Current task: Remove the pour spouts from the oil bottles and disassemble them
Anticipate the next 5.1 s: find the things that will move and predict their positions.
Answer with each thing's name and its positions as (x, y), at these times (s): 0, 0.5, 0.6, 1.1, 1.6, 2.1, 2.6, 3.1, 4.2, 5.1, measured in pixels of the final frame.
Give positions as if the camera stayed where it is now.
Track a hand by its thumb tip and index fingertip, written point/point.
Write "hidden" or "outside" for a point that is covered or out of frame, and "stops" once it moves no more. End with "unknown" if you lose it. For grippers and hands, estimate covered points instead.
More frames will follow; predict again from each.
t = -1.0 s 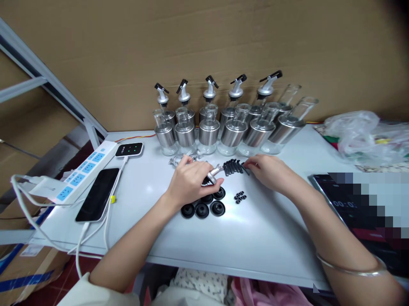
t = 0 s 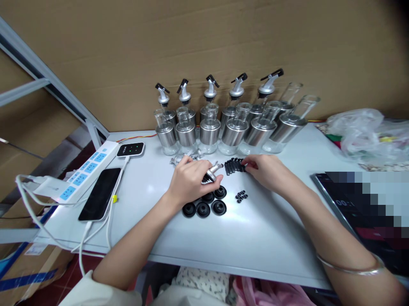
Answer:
black spout lever: (243, 166) (241, 167) (240, 166) (240, 167) (236, 169) (237, 169) (238, 168) hidden (242, 166) (242, 166)
small black spout cap: hidden hidden hidden hidden hidden hidden hidden (225, 170) (239, 185) (235, 198)
left hand: (220, 174)/(211, 173) (220, 175)/(211, 173) (220, 175)/(211, 173) (220, 175)/(211, 174) (220, 175)/(211, 174) (220, 175)/(211, 174) (222, 176)/(211, 174) (229, 181)/(212, 172) (214, 169)/(218, 162) (215, 170)/(218, 164)
right hand: (249, 166)/(241, 165) (247, 166)/(233, 164) (245, 167)/(231, 163) (244, 169)/(232, 167) (239, 169)/(226, 168) (231, 171)/(219, 171) (240, 166)/(228, 170) (224, 169)/(227, 178) (242, 185)/(237, 187) (231, 195)/(243, 199)

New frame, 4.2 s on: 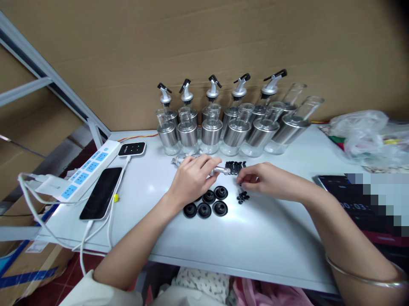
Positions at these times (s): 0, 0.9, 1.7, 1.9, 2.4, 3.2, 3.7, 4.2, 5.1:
silver pour spout body: (218, 170) (218, 171) (218, 171) (218, 170) (227, 173) (224, 167) (221, 167) (218, 164) (224, 166)
small black spout cap: (240, 186) (237, 198) stops
left hand: (215, 170)/(219, 163) (217, 171)/(220, 164) (215, 171)/(219, 165) (219, 172)/(219, 166) (233, 183)/(223, 172) (220, 169)/(220, 166) (221, 169)/(216, 167) (214, 158)/(211, 171) (221, 169)/(223, 167)
right hand: (244, 186)/(238, 188) (233, 196)/(245, 200) (232, 199)/(240, 202) (230, 190)/(241, 196) (227, 163)/(228, 172) (228, 161)/(224, 163) (227, 163)/(226, 165) (224, 169)/(224, 164) (231, 158)/(230, 164)

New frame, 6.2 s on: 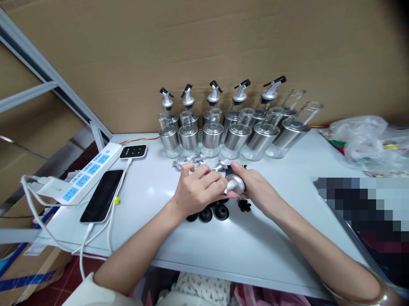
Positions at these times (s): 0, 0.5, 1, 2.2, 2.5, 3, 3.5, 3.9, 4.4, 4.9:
silver pour spout body: (234, 184) (234, 189) (239, 195) (225, 173) (220, 171) (216, 171) (206, 171) (185, 150) (187, 169) (183, 171)
black rubber spout stopper: (244, 184) (246, 190) (248, 197) (235, 174) (228, 171) (226, 170) (217, 171) (220, 169) (213, 188) (214, 188)
left hand: (239, 194)/(221, 184) (239, 195)/(217, 196) (237, 178)/(211, 202) (221, 177)/(213, 169) (212, 168)/(206, 171) (204, 159)/(202, 181) (198, 157)/(196, 178) (179, 149)/(180, 158) (184, 172)/(191, 170) (185, 181)/(181, 158)
right hand: (229, 161)/(242, 190) (241, 167)/(253, 195) (254, 191)/(253, 205) (232, 163)/(236, 173) (229, 171)/(229, 174) (228, 180)/(221, 177) (225, 181)/(212, 179) (227, 176)/(217, 172) (220, 186)/(207, 185) (225, 171)/(219, 163)

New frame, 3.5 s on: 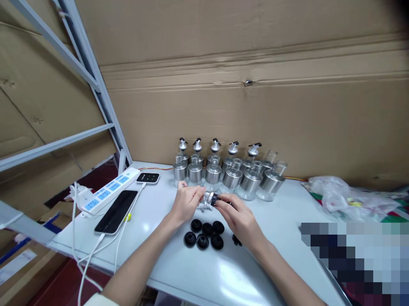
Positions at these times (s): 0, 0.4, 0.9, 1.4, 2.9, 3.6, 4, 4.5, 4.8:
silver pour spout body: (208, 198) (193, 181) (193, 197) (189, 199) hidden hidden hidden hidden hidden
black rubber spout stopper: (215, 200) (219, 200) (212, 218) (213, 219) (212, 217) (210, 218) (210, 218) (209, 220) (207, 224)
left hand: (203, 186)/(199, 203) (189, 179)/(188, 186) (190, 199)/(195, 198) (189, 207)/(188, 188) (212, 209)/(210, 193) (208, 206)/(212, 195) (208, 206)/(211, 194) (206, 206)/(211, 195) (204, 206)/(210, 195)
right hand: (221, 207)/(211, 204) (223, 206)/(216, 201) (218, 215)/(207, 214) (222, 204)/(218, 197) (213, 206)/(206, 206) (215, 219)/(209, 214) (215, 216)/(206, 213) (212, 218)/(209, 219) (207, 225)/(205, 224)

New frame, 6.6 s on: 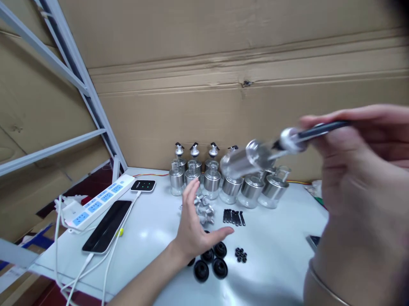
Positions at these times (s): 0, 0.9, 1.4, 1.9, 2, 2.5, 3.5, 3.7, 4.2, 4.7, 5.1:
glass oil bottle with steel sleeve: (243, 162) (213, 219) (203, 231) (201, 219) (200, 218) (243, 192) (249, 172) stops
silver pour spout with black stopper: (289, 141) (220, 167) (220, 169) (229, 166) (234, 177) (287, 175) (269, 167) (280, 157) (291, 164) (275, 172) (252, 183)
black spout lever: (321, 130) (224, 158) (218, 154) (251, 158) (258, 159) (297, 164) hidden hidden hidden hidden hidden
left hand: (229, 225)/(201, 185) (225, 243)/(220, 211) (179, 243)/(223, 229) (188, 227)/(219, 215) (187, 226)/(218, 215) (196, 195)/(207, 197) (168, 181)/(169, 174) (168, 181)/(169, 174) (170, 180)/(170, 172) (175, 182)/(170, 173) (212, 216)/(205, 187)
right hand: (296, 134)/(305, 122) (210, 159)/(217, 158) (217, 150)/(216, 161) (224, 152)/(235, 159) (219, 164)/(222, 166) (266, 171)/(275, 175) (255, 169)/(255, 170) (264, 155)/(262, 153) (290, 156)/(287, 156) unknown

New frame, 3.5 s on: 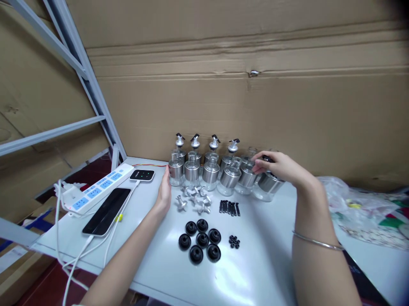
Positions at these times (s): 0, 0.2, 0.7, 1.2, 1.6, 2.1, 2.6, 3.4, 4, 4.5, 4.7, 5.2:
silver pour spout with black stopper: (268, 160) (280, 150) (289, 158) (274, 164) (252, 172) (217, 219) (224, 224) (209, 215) stops
black spout lever: hidden hidden hidden hidden hidden (225, 215) (227, 223) (237, 213) (242, 208) (245, 213) (243, 212) (241, 210)
left hand: (167, 171)/(168, 164) (167, 171)/(168, 164) (169, 170)/(169, 162) (174, 172)/(169, 163) (209, 204)/(204, 177) (221, 226)/(218, 222) (235, 242)/(214, 234) (219, 217)/(208, 215) (217, 217)/(209, 215) (219, 218)/(209, 215) stops
right hand: (254, 162)/(254, 163) (264, 148)/(263, 147) (289, 150)/(287, 151) unknown

